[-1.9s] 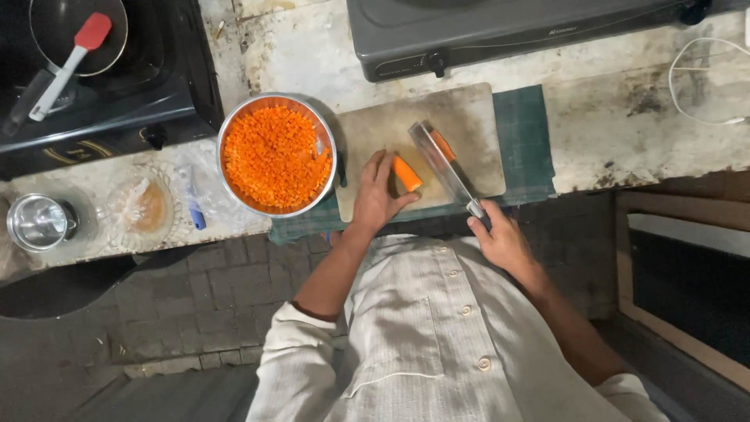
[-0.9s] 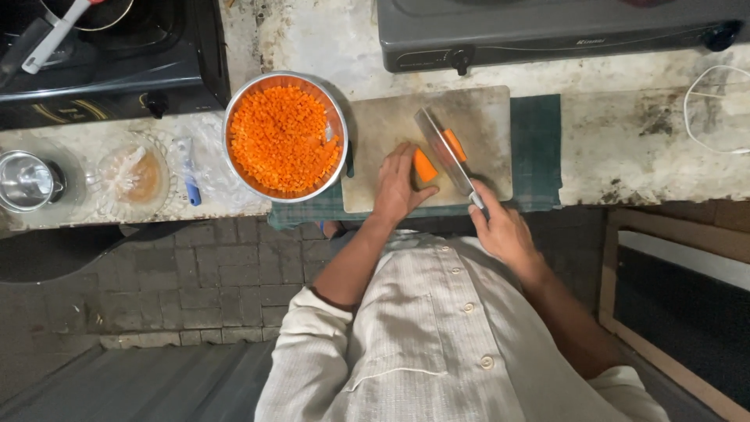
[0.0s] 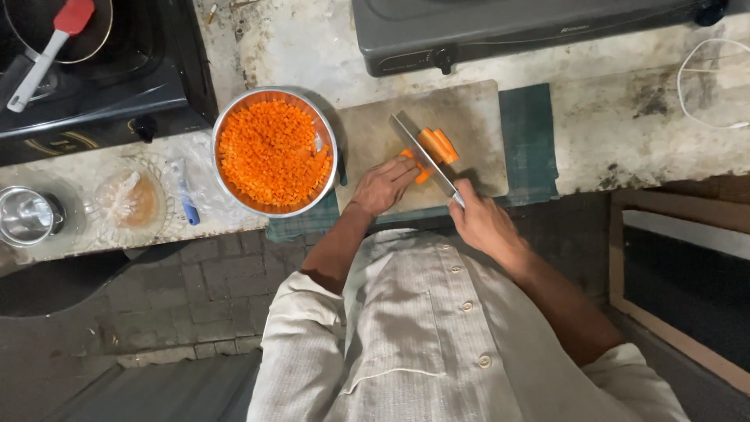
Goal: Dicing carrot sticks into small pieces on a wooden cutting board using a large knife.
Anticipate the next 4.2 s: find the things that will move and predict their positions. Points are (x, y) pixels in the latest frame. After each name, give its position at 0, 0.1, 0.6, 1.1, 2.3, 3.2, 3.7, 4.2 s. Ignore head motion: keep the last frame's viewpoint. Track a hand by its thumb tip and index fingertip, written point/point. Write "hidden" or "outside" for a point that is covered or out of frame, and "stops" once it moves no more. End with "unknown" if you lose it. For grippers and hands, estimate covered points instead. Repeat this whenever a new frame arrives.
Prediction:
large steel cleaver: (429, 159) (427, 163) (427, 167) (414, 149) (422, 165) (419, 155) (421, 167) (415, 158)
right hand: (453, 207)/(455, 191) (452, 211)/(453, 196) (451, 213)/(460, 209) (439, 189)/(447, 190) (448, 207)/(456, 206) (445, 199)/(451, 187) (446, 213)/(452, 202) (437, 199)/(446, 191)

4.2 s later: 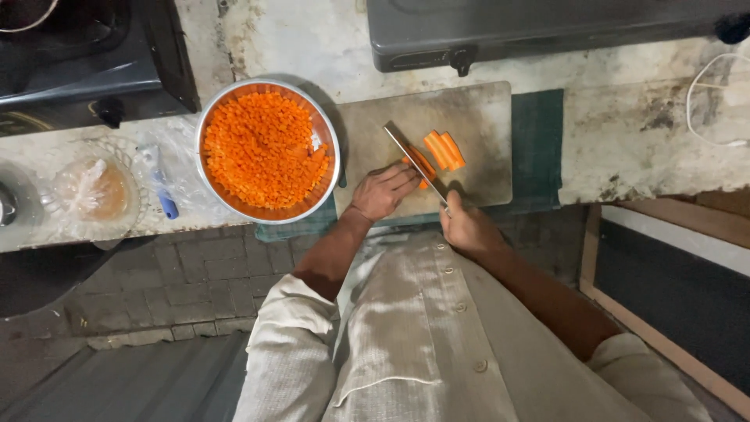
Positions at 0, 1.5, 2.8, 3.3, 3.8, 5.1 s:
large steel cleaver: (418, 166) (412, 160) (477, 180) (472, 184) (453, 193) (443, 195)
carrot piece: (420, 168) (419, 167) (422, 172) (423, 178) (411, 180) (417, 179)
left hand: (411, 189)/(420, 181) (417, 183)/(418, 181) (416, 193)/(423, 151) (420, 189)/(429, 165) (420, 198)/(391, 164) (426, 192)/(421, 181)
right hand: (440, 213)/(450, 203) (435, 207)/(443, 194) (477, 229)/(490, 234) (473, 233)/(486, 237) (470, 242)/(478, 238) (460, 246)/(469, 240)

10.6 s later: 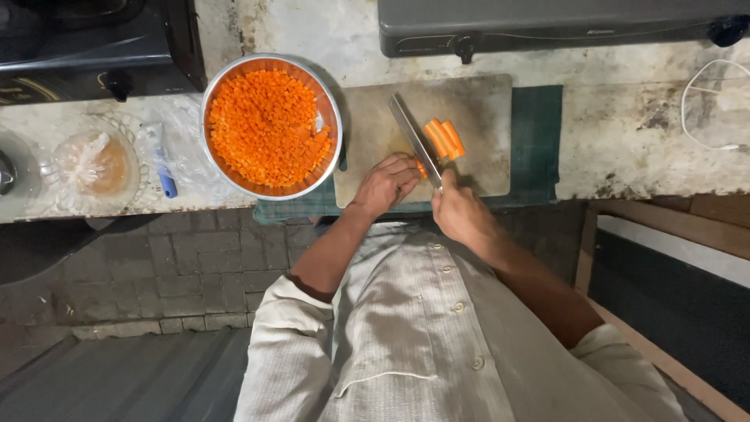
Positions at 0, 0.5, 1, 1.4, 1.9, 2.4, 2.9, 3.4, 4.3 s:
large steel cleaver: (417, 143) (414, 135) (418, 146) (415, 146) (407, 126) (412, 143) (406, 132) (410, 143) (405, 130)
right hand: (438, 193)/(443, 189) (434, 186)/(441, 174) (438, 197)/(444, 189) (436, 197)/(443, 187) (429, 175)/(439, 160) (432, 193)/(441, 184) (427, 181)/(435, 172) (433, 192)/(440, 186) (427, 180)/(436, 170)

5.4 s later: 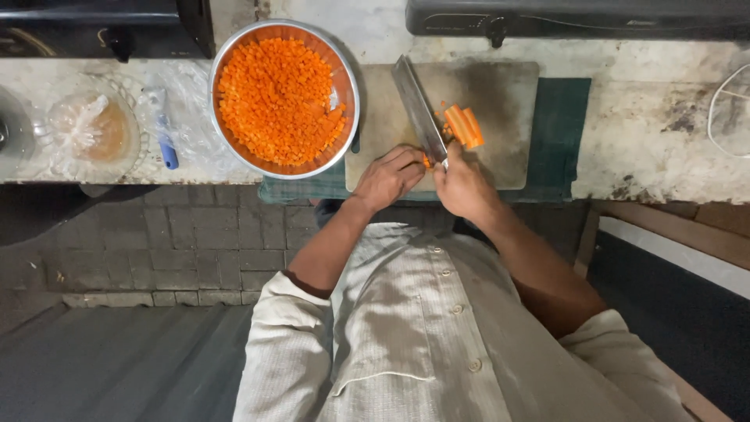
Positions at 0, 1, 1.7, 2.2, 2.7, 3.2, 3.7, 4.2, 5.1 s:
large steel cleaver: (421, 113) (417, 113) (419, 130) (417, 117) (419, 131) (414, 122) (417, 131) stops
right hand: (441, 161)/(451, 145) (431, 165)/(442, 157) (437, 184)/(447, 171) (432, 169)/(443, 154) (439, 183)/(447, 171) (431, 177)/(440, 164) (435, 185)/(443, 174) stops

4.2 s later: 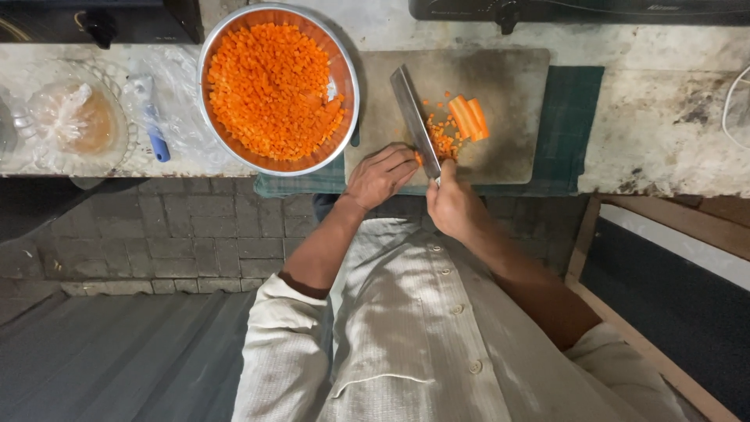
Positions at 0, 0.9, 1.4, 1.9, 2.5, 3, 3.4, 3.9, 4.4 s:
large steel cleaver: (416, 125) (416, 126) (414, 120) (424, 131) (412, 149) (446, 174) (508, 196) (522, 147) (532, 144)
carrot piece: (421, 157) (436, 143) (439, 142) (430, 162) (442, 142) (436, 136) (439, 155) (437, 145) (437, 145)
left hand: (419, 165)/(419, 165) (417, 164)/(420, 162) (416, 164)/(420, 162) (418, 177)/(418, 169) (470, 213)/(475, 168) (463, 204)/(470, 152) (447, 185)/(457, 135) (409, 130)/(400, 115) (388, 131)/(387, 134)
right hand: (433, 181)/(443, 169) (432, 182)/(442, 173) (429, 177)/(440, 164) (457, 184)/(461, 166) (459, 203)/(468, 193) (478, 226)/(492, 222) (553, 259)/(565, 256) (532, 214)/(548, 197) (532, 215)/(548, 198)

